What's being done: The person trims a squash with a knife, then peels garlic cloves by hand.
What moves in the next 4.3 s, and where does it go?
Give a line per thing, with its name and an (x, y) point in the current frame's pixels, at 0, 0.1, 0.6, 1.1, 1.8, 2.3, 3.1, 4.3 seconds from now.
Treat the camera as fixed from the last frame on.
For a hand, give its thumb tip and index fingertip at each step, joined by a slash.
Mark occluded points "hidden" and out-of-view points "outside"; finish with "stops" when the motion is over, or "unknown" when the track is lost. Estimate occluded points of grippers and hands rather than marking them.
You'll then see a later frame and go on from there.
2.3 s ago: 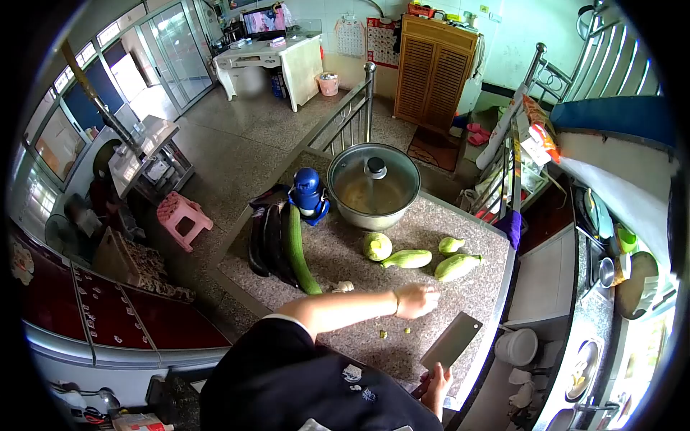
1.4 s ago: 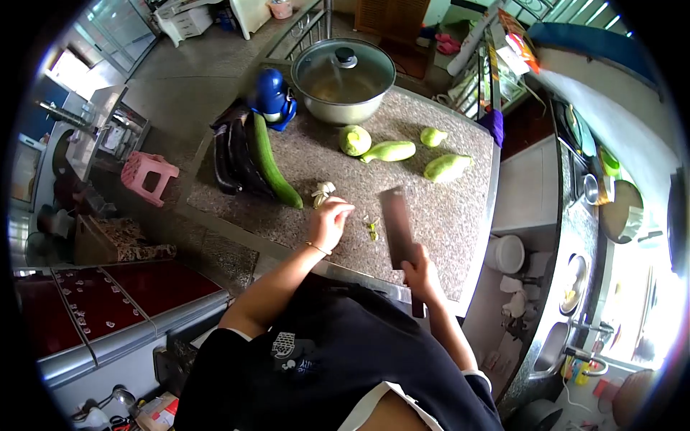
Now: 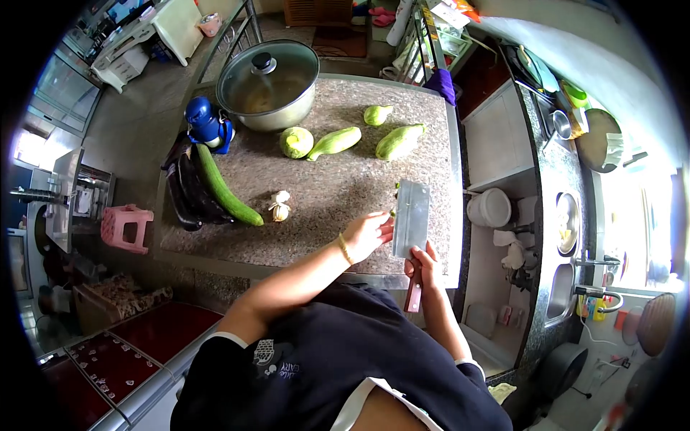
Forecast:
cleaver with red-brown handle: (411, 226) (413, 228) (441, 214) (417, 186) (415, 197) stops
garlic clove: (280, 212) (280, 212) (280, 212) (280, 212) (284, 213) (339, 233) (333, 243) (330, 236)
left hand: (384, 214)/(391, 215) (388, 204)/(396, 207) (393, 201)/(406, 192) (392, 239)/(406, 229) (295, 219)/(288, 215) (330, 244)/(329, 237) (322, 235)/(330, 240) (328, 239)/(323, 237)
right hand: (415, 247)/(416, 241) (415, 252)/(415, 243) (440, 243)/(444, 229) (421, 217)/(427, 203) (359, 248)/(359, 239) (340, 236)/(339, 239) (337, 242)/(336, 239) (329, 248)/(330, 237)

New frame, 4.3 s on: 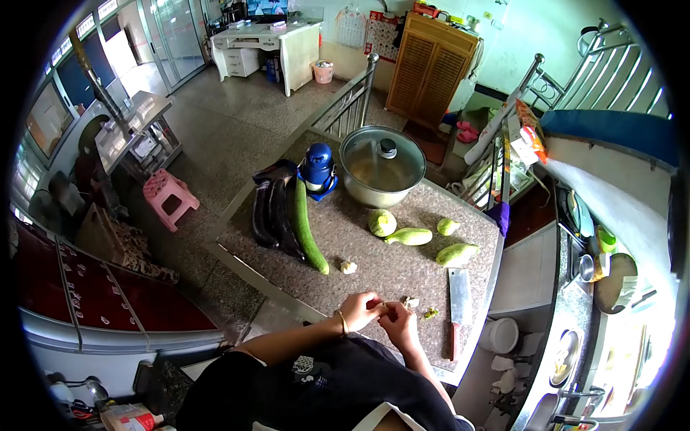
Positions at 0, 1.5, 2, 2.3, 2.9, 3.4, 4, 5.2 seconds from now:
garlic clove: (384, 306) (390, 313) (388, 314) (391, 306) (390, 305) (389, 301) (397, 301) (400, 308)
left hand: (385, 307)/(380, 305) (386, 318)/(390, 310) (388, 309)/(392, 308) (389, 295)/(390, 298) (388, 304)/(389, 301) (387, 298)/(387, 297) (386, 301)/(394, 294) (392, 310)/(401, 304)
right hand: (382, 315)/(386, 307) (392, 313)/(389, 319) (393, 313)/(393, 318) (400, 303)/(396, 304) (395, 302)/(389, 306) (393, 300)/(388, 304) (401, 303)/(396, 304) (402, 313)/(401, 315)

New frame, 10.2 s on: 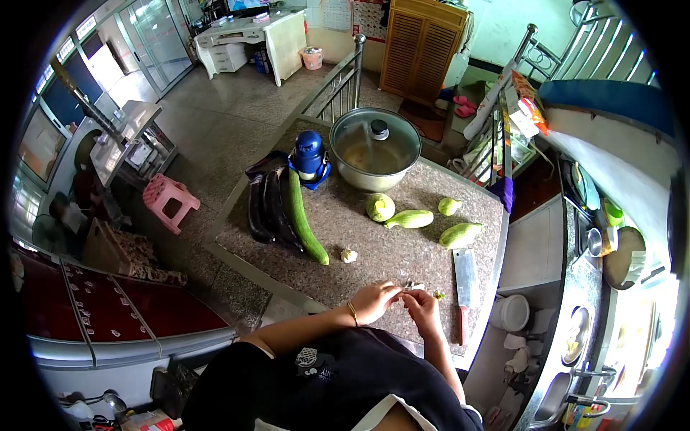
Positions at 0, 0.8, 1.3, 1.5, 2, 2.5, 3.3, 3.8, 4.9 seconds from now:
left hand: (392, 300)/(400, 290) (387, 307)/(393, 303) (387, 304)/(397, 298) (394, 295)/(399, 290) (394, 290)/(399, 286) (395, 296)/(402, 288) (396, 297)/(402, 290) (392, 284)/(399, 283) (396, 290)/(401, 287)

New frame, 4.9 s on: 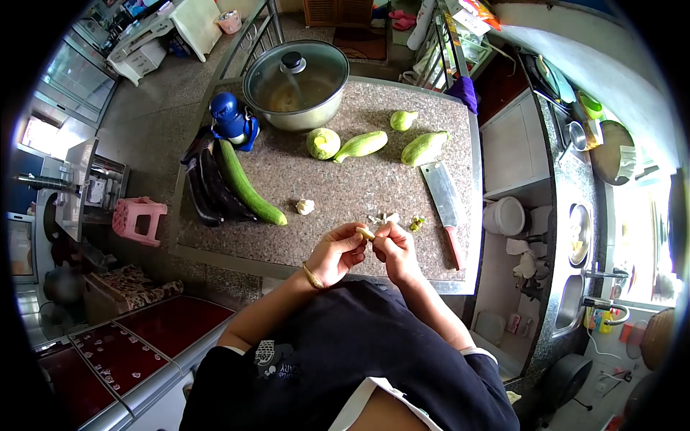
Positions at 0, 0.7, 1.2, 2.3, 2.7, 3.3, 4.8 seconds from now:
garlic clove: (365, 233) (359, 239) (365, 231) (367, 238) (404, 253) hidden hidden
left hand: (358, 234)/(364, 228) (358, 240)/(370, 232) (357, 231)/(365, 224) (359, 235)/(371, 225) (369, 235)/(374, 236) (407, 242)/(404, 237) (373, 213)/(381, 210)
right hand: (376, 238)/(379, 242) (397, 233)/(402, 235) (375, 245)/(377, 240) (402, 229)/(401, 234) (412, 226)/(403, 232) (434, 227)/(412, 214) (392, 228)/(393, 228)

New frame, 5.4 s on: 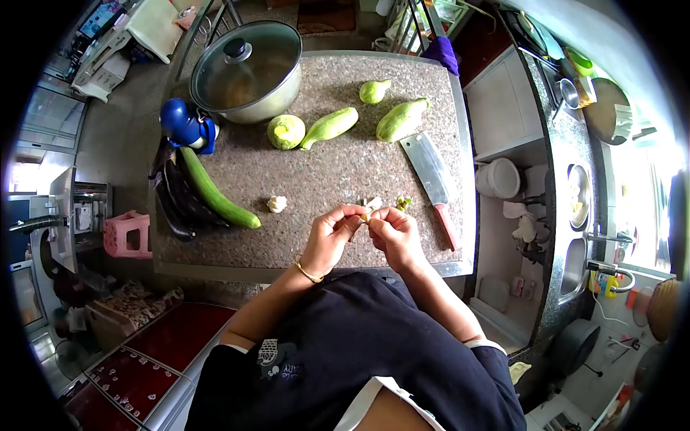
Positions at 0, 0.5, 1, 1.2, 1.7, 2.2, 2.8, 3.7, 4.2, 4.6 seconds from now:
garlic clove: (364, 217) (368, 217) (369, 219) (363, 217) (364, 233) (362, 241) (354, 230) (363, 225) (359, 226) (351, 219)
left hand: (362, 221)/(366, 214) (363, 222)/(367, 213) (364, 225)/(370, 216) (358, 222)/(368, 214) (360, 232)/(363, 229) (357, 239)/(361, 237) (359, 234)/(357, 224) (361, 234)/(362, 224) (357, 233)/(357, 222) (353, 226)/(351, 215)
right hand: (372, 220)/(370, 224) (375, 222)/(373, 222) (375, 224)/(373, 225) (378, 219)/(380, 222) (373, 236)/(372, 234) (369, 241)/(369, 244) (371, 227)/(374, 228) (367, 226)/(366, 227) (368, 227)/(369, 227) (372, 226)/(370, 220)

